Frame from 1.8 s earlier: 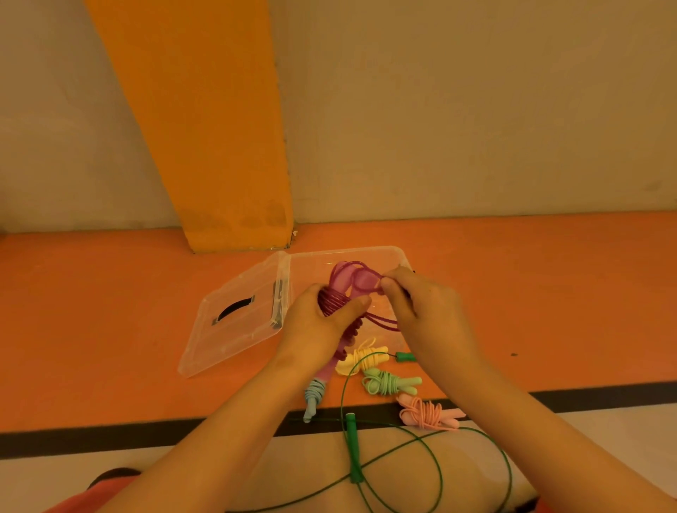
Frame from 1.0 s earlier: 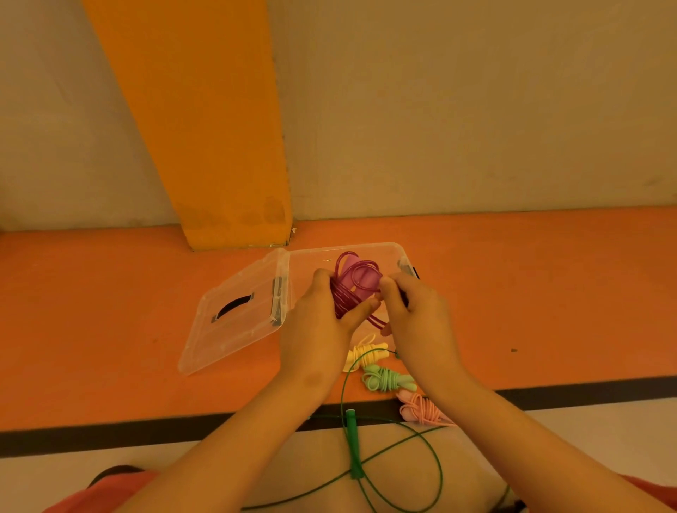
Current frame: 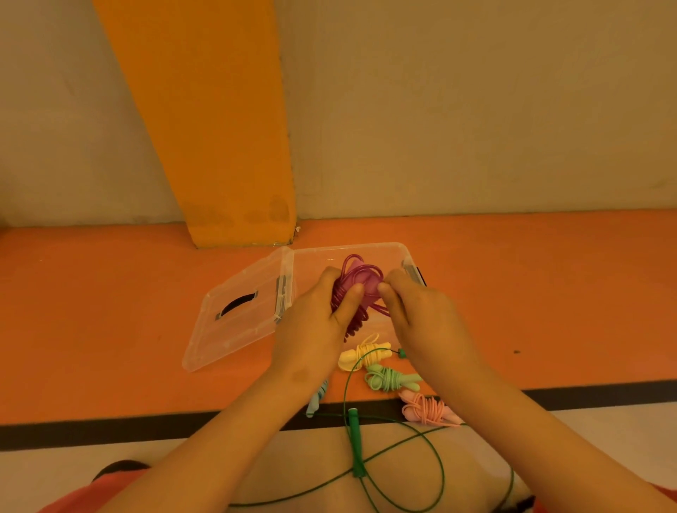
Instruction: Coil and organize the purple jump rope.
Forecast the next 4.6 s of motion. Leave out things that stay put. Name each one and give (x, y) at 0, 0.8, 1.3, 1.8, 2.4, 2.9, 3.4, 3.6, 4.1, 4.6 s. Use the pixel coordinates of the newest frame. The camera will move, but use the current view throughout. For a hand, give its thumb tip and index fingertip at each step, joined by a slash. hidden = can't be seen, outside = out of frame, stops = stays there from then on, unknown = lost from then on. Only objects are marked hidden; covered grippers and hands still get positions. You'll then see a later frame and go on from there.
purple jump rope: (355, 293) (363, 298) (361, 302) (364, 313) (362, 325) (366, 334) (365, 339) (364, 339) (359, 331) (353, 328)
left hand: (365, 281)/(357, 278) (370, 292)/(360, 281) (369, 296)/(357, 281) (371, 302)/(360, 303) (376, 319)/(359, 319) (381, 326)/(357, 325) (380, 338)/(355, 326) (379, 345)/(355, 332) (382, 336)/(360, 323) (375, 334)/(344, 315)
right hand: (375, 281)/(381, 295) (379, 283)/(384, 286) (383, 287)/(386, 295) (378, 290)/(385, 291) (386, 299)/(385, 286) (390, 311)/(387, 299) (376, 325)/(372, 318) (371, 320)/(370, 308) (387, 350)/(369, 306) (366, 307)/(366, 302)

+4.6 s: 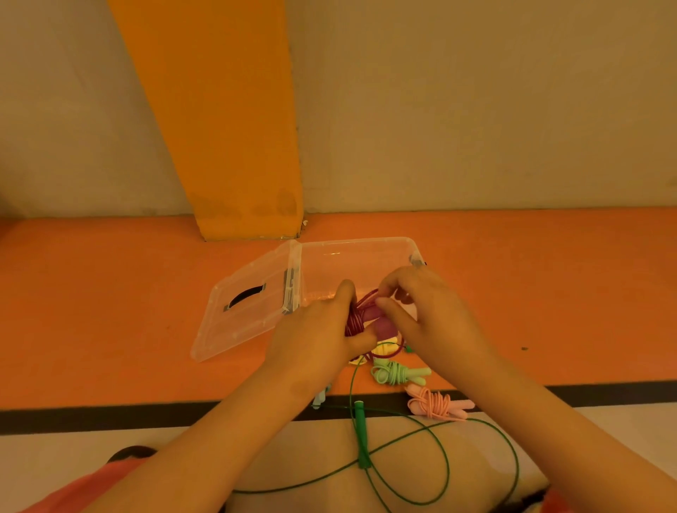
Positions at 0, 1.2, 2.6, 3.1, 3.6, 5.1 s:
purple jump rope: (364, 319) (377, 320) (373, 325) (356, 321) (366, 321) (382, 335)
left hand: (386, 326)/(355, 307) (395, 320)/(365, 291) (399, 331)/(369, 317) (374, 301)/(355, 303) (373, 289)/(357, 294) (407, 347)/(392, 328)
right hand: (378, 299)/(378, 293) (393, 311)/(390, 306) (399, 272)/(399, 285) (393, 295)/(398, 298) (375, 300)/(378, 299) (403, 270)/(361, 289)

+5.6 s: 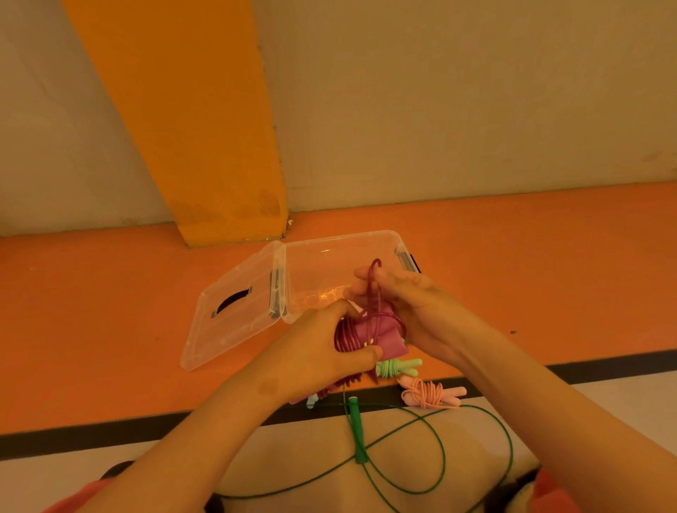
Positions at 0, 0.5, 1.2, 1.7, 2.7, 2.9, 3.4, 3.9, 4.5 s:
purple jump rope: (360, 334) (379, 356) (345, 304) (341, 317) (351, 308) (359, 317) (360, 317) (334, 295) (350, 311)
left hand: (386, 348)/(374, 321) (409, 386)/(389, 361) (364, 305)/(350, 313) (329, 287)/(340, 295) (378, 308)/(365, 298) (389, 318)/(376, 302) (394, 321)/(371, 301) (363, 287)/(344, 284) (382, 309)/(361, 301)
right hand: (375, 272)/(353, 274) (384, 252)/(377, 253) (354, 294)/(343, 284) (346, 307)/(350, 263) (356, 275)/(372, 215) (342, 290)/(361, 224) (356, 272)/(366, 223) (395, 262)/(378, 233) (367, 264)/(363, 225)

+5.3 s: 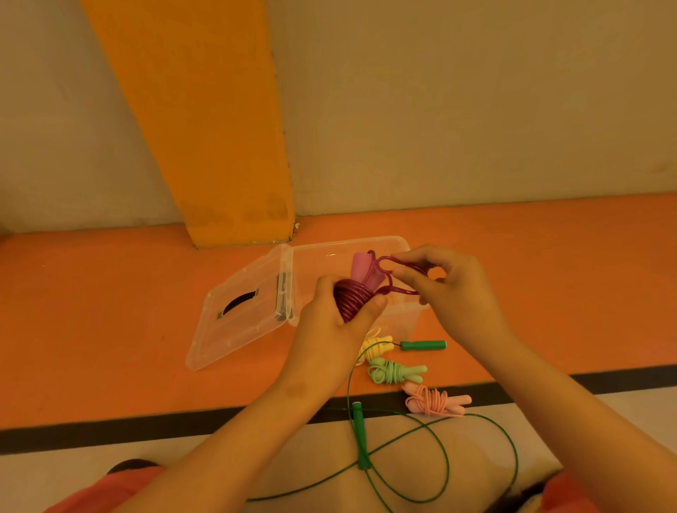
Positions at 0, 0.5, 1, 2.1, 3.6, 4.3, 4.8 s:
purple jump rope: (354, 297) (357, 304) (367, 314) (389, 331) (361, 303) (367, 317) (367, 312)
left hand: (384, 292)/(363, 281) (387, 306)/(363, 285) (400, 326)/(368, 283) (421, 367)/(419, 272) (389, 322)/(375, 298) (398, 345)/(392, 316) (392, 337)/(398, 311)
right hand: (391, 268)/(386, 260) (372, 276)/(361, 257) (376, 278)/(366, 244) (413, 282)/(387, 274) (383, 284)/(380, 262) (385, 304)/(371, 254) (395, 308)/(379, 243)

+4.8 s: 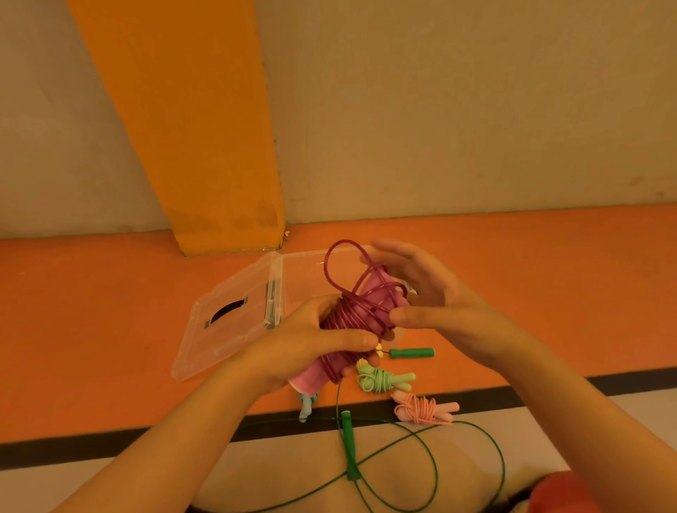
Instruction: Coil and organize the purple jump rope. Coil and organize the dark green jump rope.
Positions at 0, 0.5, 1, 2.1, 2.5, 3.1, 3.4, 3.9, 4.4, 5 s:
purple jump rope: (354, 320) (362, 303) (379, 299) (373, 290) (376, 305) (386, 311) (357, 356) (331, 379) (325, 381) (327, 385)
left hand: (379, 345)/(385, 319) (358, 272)/(363, 280) (359, 294)/(337, 243) (341, 297)/(344, 291) (352, 294)/(319, 238) (358, 330)/(352, 331) (355, 371)/(352, 366) (333, 392)/(329, 381) (336, 399)/(318, 378) (347, 444)/(344, 435)
right hand: (381, 317)/(366, 253) (342, 300)/(351, 268) (352, 306)/(368, 260) (367, 288)/(363, 255) (353, 314)/(369, 270) (371, 317)/(393, 287) (351, 370)/(364, 341) (341, 396)/(338, 376) (355, 410)/(352, 390) (350, 444)/(352, 444)

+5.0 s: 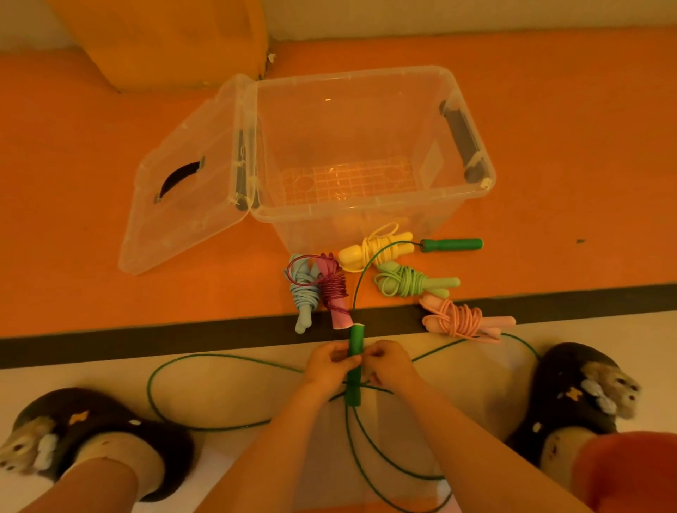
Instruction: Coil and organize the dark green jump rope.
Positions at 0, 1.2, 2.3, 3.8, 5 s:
dark green jump rope: (353, 372) (393, 326) hidden hidden hidden
left hand: (358, 362)/(354, 347) (401, 333)/(386, 320) unknown
right hand: (361, 359)/(364, 360) (403, 255)/(398, 239) unknown

